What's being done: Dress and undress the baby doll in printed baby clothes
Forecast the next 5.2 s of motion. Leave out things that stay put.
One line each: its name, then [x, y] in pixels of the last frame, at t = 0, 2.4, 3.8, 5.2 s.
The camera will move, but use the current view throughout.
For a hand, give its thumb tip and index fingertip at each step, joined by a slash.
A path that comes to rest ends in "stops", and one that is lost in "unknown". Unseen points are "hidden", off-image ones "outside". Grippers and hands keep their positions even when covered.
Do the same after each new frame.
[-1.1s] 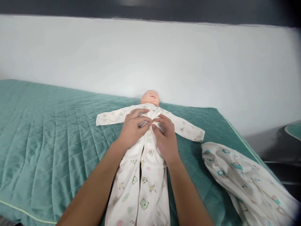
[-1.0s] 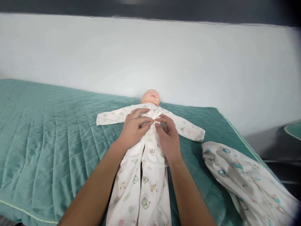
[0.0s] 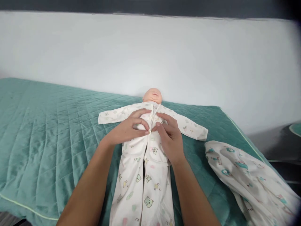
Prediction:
right hand: [157, 123]/[151, 130] [160, 119]/[157, 118] [154, 132]/[151, 132] [151, 133]/[151, 132]

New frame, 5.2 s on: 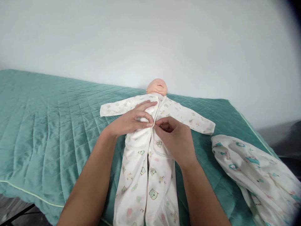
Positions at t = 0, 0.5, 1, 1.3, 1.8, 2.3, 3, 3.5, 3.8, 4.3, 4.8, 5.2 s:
baby doll: [153, 117] [153, 117] [153, 117] [153, 117] [153, 117] [153, 117] [151, 115] [161, 117] [158, 118] [154, 116] [154, 116] [150, 110]
white printed baby shirt: [153, 124] [153, 123] [138, 113] [124, 120] [125, 129] [120, 119] [118, 119] [124, 122] [121, 123] [123, 123] [184, 124] [185, 127]
left hand: [153, 125]/[154, 127] [156, 127]/[154, 126] [141, 105]/[138, 106] [122, 99]/[121, 103] [135, 104]/[138, 99] [124, 100]/[126, 99] [121, 101]/[125, 97] [117, 107]/[115, 96] [115, 104]/[112, 90] [122, 106]/[124, 97] [131, 104]/[136, 95] [178, 109]/[179, 108]
right hand: [156, 126]/[155, 125] [155, 126]/[155, 121] [166, 116]/[171, 114] [189, 114]/[190, 116] [176, 109]/[171, 101] [183, 101]/[183, 95] [132, 106]/[133, 101] [140, 98]/[139, 93] [133, 105]/[133, 99] [168, 90]/[163, 89] [190, 111]/[185, 105] [188, 111]/[187, 108]

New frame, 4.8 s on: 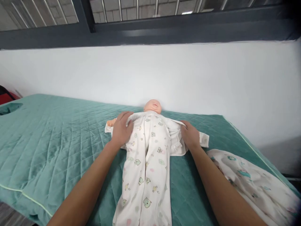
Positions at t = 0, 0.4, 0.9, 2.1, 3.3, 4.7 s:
baby doll: [150, 130] [148, 126] [145, 121] [146, 128] stops
white printed baby pants: [146, 166] [146, 166] [146, 166] [146, 166] [140, 181] [143, 172]
left hand: [130, 120]/[135, 113] [171, 124]/[173, 124] [170, 121]/[172, 116] [150, 115]/[150, 110] [137, 132]/[135, 138] [132, 152]/[132, 141]
right hand: [184, 126]/[179, 121] [182, 126]/[181, 123] [189, 126]/[186, 125] [173, 123]/[172, 117] [149, 138]/[154, 138] [156, 160]/[160, 150]

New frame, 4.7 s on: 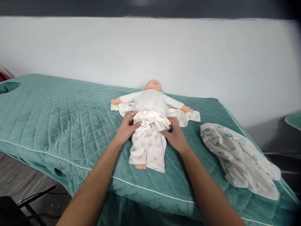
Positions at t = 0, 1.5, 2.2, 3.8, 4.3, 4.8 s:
baby doll: [151, 105] [151, 105] [151, 105] [154, 112] [124, 98] [99, 96]
white printed baby pants: [150, 138] [145, 144] [151, 159] [122, 159] stops
left hand: [141, 122]/[140, 115] [139, 158]/[135, 138] [140, 184]/[142, 162] [144, 116]/[144, 117] [104, 91]/[110, 97] [82, 95]/[81, 97]
right hand: [160, 130]/[163, 123] [146, 180]/[155, 142] [158, 182]/[161, 164] unknown

